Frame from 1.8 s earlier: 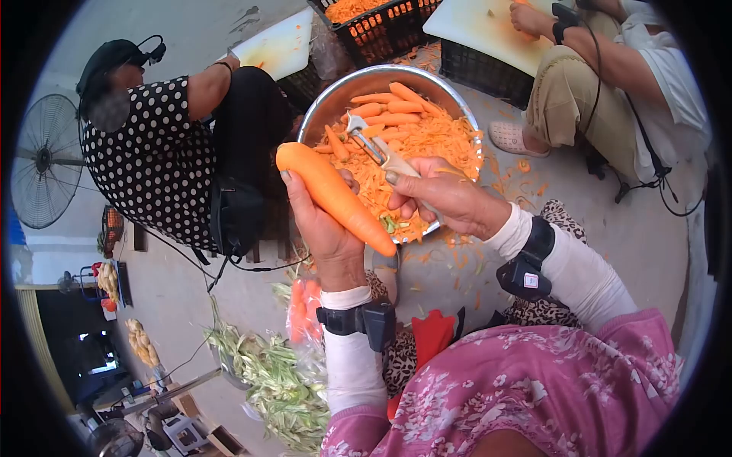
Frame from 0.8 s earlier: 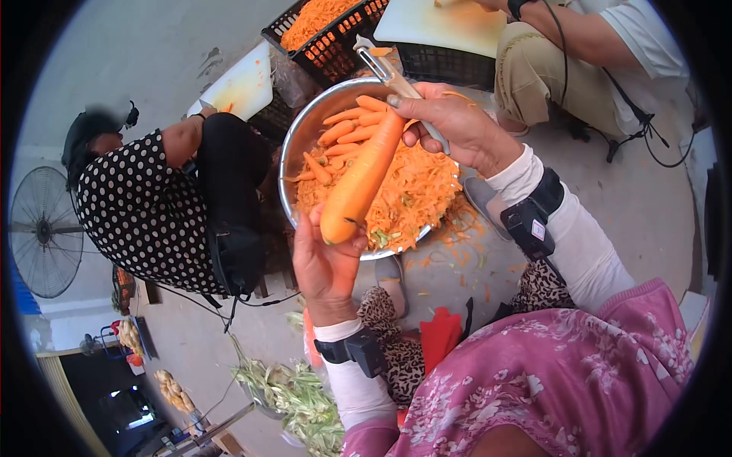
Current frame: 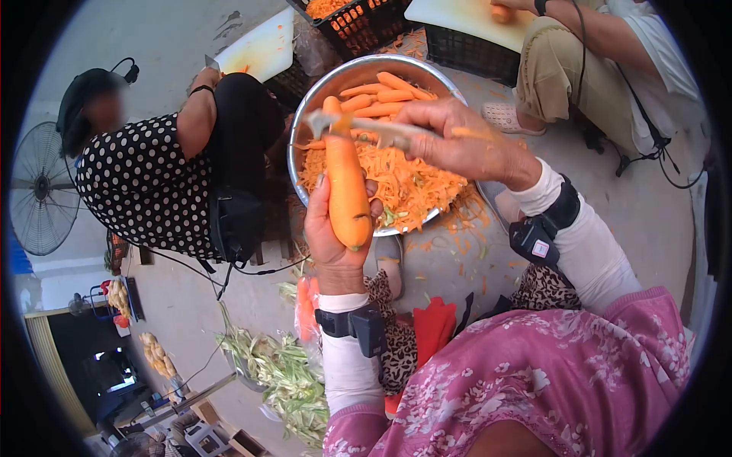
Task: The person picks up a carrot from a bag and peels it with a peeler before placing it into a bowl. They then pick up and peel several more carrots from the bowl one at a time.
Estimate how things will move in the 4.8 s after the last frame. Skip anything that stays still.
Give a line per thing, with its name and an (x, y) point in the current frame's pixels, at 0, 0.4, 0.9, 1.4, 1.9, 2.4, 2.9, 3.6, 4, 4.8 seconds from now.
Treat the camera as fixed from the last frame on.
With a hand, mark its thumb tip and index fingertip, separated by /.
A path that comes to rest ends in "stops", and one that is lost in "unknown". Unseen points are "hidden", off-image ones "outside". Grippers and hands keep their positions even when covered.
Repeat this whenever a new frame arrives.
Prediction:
large orange carrot: (345, 183) (351, 183) (343, 189) (338, 194) (336, 191) (348, 197) (333, 187) (345, 187) (341, 186) (334, 184)
beige vegetable peeler: (372, 128) (372, 164) (393, 94) (364, 162) (373, 127) (369, 123) (361, 198) (373, 114) (384, 91) (365, 199)
left hand: (319, 178)/(350, 160) (320, 182)/(353, 166) (316, 187)/(344, 170) (309, 192)/(336, 174) (310, 187)/(338, 171) (318, 188)/(352, 174) (305, 187)/(332, 169) (318, 183)/(348, 167) (317, 180)/(346, 167) (305, 184)/(330, 167)
right hand: (400, 140)/(396, 138) (402, 170)/(402, 159) (409, 106)/(409, 103) (388, 171)/(388, 163) (394, 139)/(388, 134) (396, 133)/(402, 125) (394, 198)/(386, 191) (394, 124)/(387, 110) (401, 116)/(389, 102) (392, 202)/(394, 191)

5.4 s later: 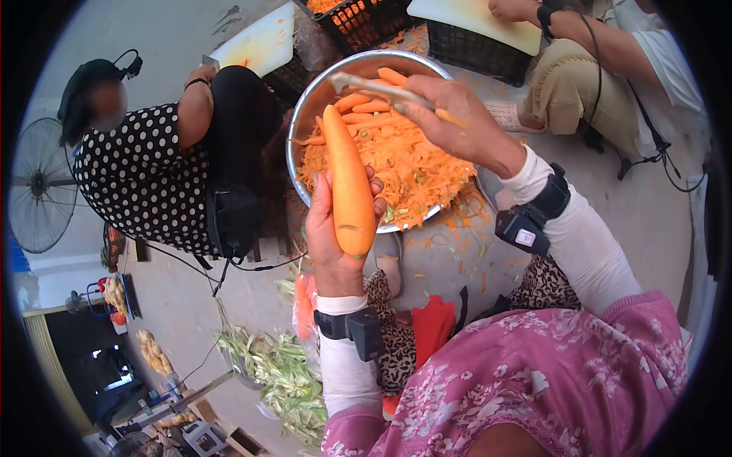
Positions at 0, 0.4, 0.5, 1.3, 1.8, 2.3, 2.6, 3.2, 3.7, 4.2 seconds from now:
large orange carrot: (349, 183) (339, 187) (351, 188) (339, 183) (342, 183) (349, 189) (339, 185) (365, 196) (335, 195) (346, 183)
beige vegetable peeler: (385, 91) (368, 169) (373, 121) (368, 165) (385, 106) (373, 115) (389, 99) (399, 107) (368, 222) (387, 90)
left hand: (316, 174)/(351, 159) (307, 179)/(341, 167) (320, 179)/(353, 166) (307, 174)/(343, 162) (312, 175)/(349, 162) (315, 176)/(354, 165) (307, 176)/(347, 166) (330, 189)/(370, 167) (302, 186)/(338, 168) (308, 175)/(353, 160)
right hand: (402, 111)/(406, 109) (393, 176)/(394, 168) (398, 138)/(406, 132) (396, 176)/(397, 168) (404, 125)/(401, 124) (396, 131)/(398, 125) (408, 112)/(408, 110) (407, 119)/(411, 114) (393, 217)/(385, 210) (405, 100)/(404, 100)

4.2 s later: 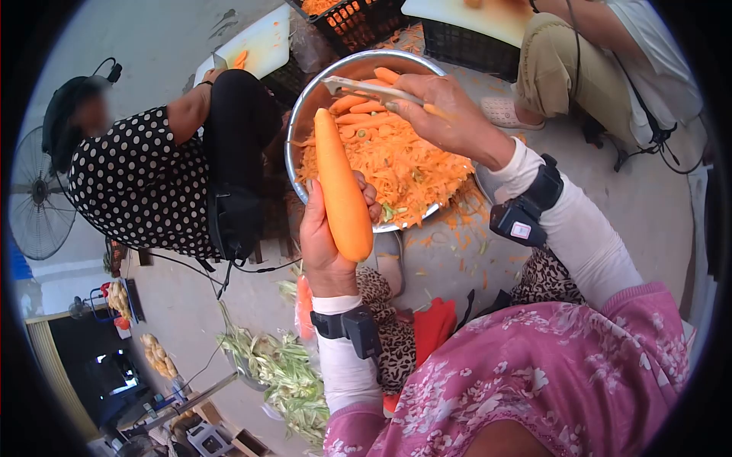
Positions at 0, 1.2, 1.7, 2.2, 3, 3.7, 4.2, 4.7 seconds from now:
beige vegetable peeler: (380, 93) (356, 199) (370, 104) (375, 92) (361, 139) (360, 178) (363, 213) (392, 87)
left hand: (303, 181)/(347, 165) (289, 177)/(331, 161) (294, 175)/(341, 164) (307, 179)/(351, 165) (307, 188)/(345, 170) (307, 189)/(347, 165) (301, 184)/(335, 172) (323, 177)/(358, 164)
right hand: (398, 102)/(398, 101) (381, 201)/(367, 191) (393, 121)/(389, 115) (397, 107)/(398, 97) (391, 155)/(391, 145) (387, 185)/(388, 177) (390, 205)/(386, 200) (408, 103)/(407, 99)

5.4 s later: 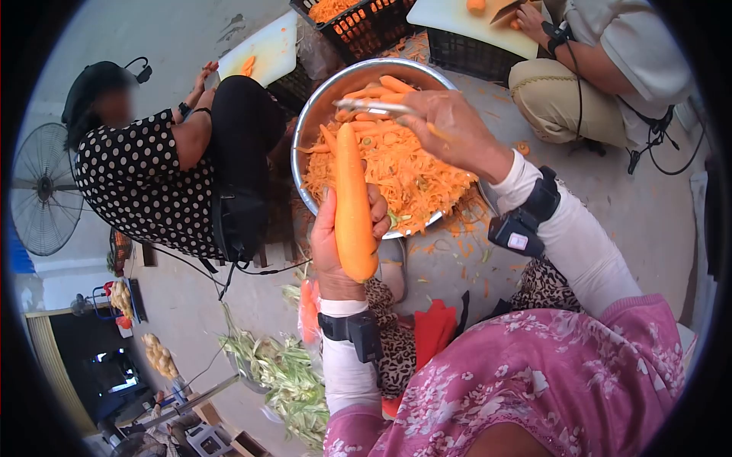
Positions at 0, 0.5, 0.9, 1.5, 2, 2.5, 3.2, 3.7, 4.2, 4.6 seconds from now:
large orange carrot: (352, 205) (344, 200) (355, 206) (345, 206) (343, 198) (331, 193) (319, 195) (331, 197) (344, 163) (354, 143)
beige vegetable peeler: (387, 109) (369, 210) (386, 116) (357, 130) (373, 109) (351, 138) (347, 101) (337, 166) (358, 127) (373, 106)
left hand: (323, 187)/(361, 162) (316, 189)/(348, 180) (322, 189)/(357, 178) (316, 189)/(347, 176) (313, 182)/(344, 171) (291, 175)/(323, 144) (288, 179)/(312, 158) (289, 178)/(309, 155) (308, 167)/(312, 148) (328, 167)/(320, 154)
right hand: (400, 125)/(398, 117) (393, 205)/(389, 198) (408, 127)/(398, 117) (403, 132)/(377, 115) (392, 132)/(378, 116) (372, 160)/(355, 144) (370, 130)/(366, 118) (338, 189)/(344, 185) (358, 149)/(345, 150) (376, 125)/(365, 136)

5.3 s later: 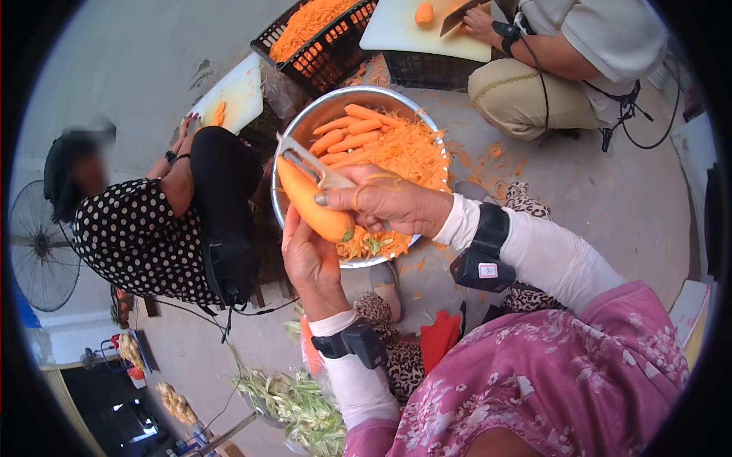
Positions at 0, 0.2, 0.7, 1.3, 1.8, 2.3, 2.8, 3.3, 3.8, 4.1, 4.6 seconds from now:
large orange carrot: (311, 201) (307, 216) (303, 217) (300, 242) (296, 242) (297, 238) (301, 226) (302, 221) (303, 208) (306, 212) (305, 216)
beige vegetable peeler: (326, 176) (322, 191) (321, 187) (311, 213) (306, 218) (308, 214) (312, 203) (312, 194) (312, 194) (313, 201) (318, 147)
left hand: (309, 209)/(303, 189) (304, 211)/(302, 194) (303, 214)/(309, 201) (295, 234)/(302, 216) (285, 236)/(294, 219) (288, 236)/(298, 217) (295, 221)/(298, 203) (268, 218)/(286, 188) (270, 211)/(290, 183) (281, 209)/(294, 183) (282, 213)/(312, 202)
right hand: (321, 196)/(318, 195) (315, 211)/(314, 211) (314, 208)/(307, 208) (313, 236)/(303, 231) (308, 243)/(299, 235) (312, 240)/(301, 233) (311, 227)/(302, 221) (310, 221)/(306, 211) (314, 224)/(313, 203) (318, 225)/(319, 206) (348, 168)/(347, 159)

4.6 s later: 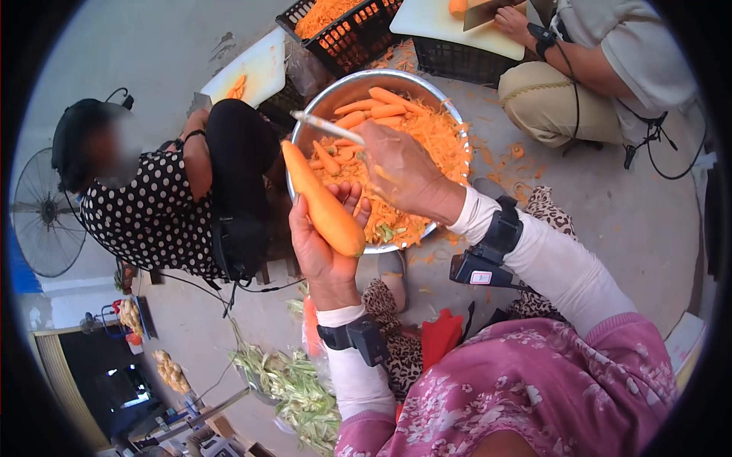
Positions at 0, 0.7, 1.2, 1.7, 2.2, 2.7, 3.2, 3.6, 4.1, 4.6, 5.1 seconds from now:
large orange carrot: (321, 202) (349, 199) (339, 199) (335, 203) (343, 198) (345, 194) (338, 173) (323, 181) (314, 196) (318, 191) (321, 197)
beige vegetable peeler: (341, 131) (346, 134) (355, 125) (355, 125) (366, 106) (347, 112) (315, 203) (310, 199) (318, 206) (331, 179) (349, 152)
left hand: (297, 197)/(330, 188) (325, 206)/(364, 188) (312, 212)/(360, 192) (312, 209)/(351, 194) (322, 188)/(346, 185) (328, 188)/(350, 186) (330, 201)/(348, 191) (328, 198)/(343, 186) (312, 196)/(332, 184) (300, 197)/(317, 178) (274, 201)/(301, 180)
right hand: (371, 156)/(371, 146) (369, 154)/(366, 142) (377, 149)/(379, 139) (381, 145)/(381, 133) (378, 123)/(370, 114) (367, 140)/(364, 129) (344, 218)/(347, 204) (343, 214)/(343, 199) (346, 218)/(330, 203) (346, 206)/(327, 191) (351, 186)/(332, 175)

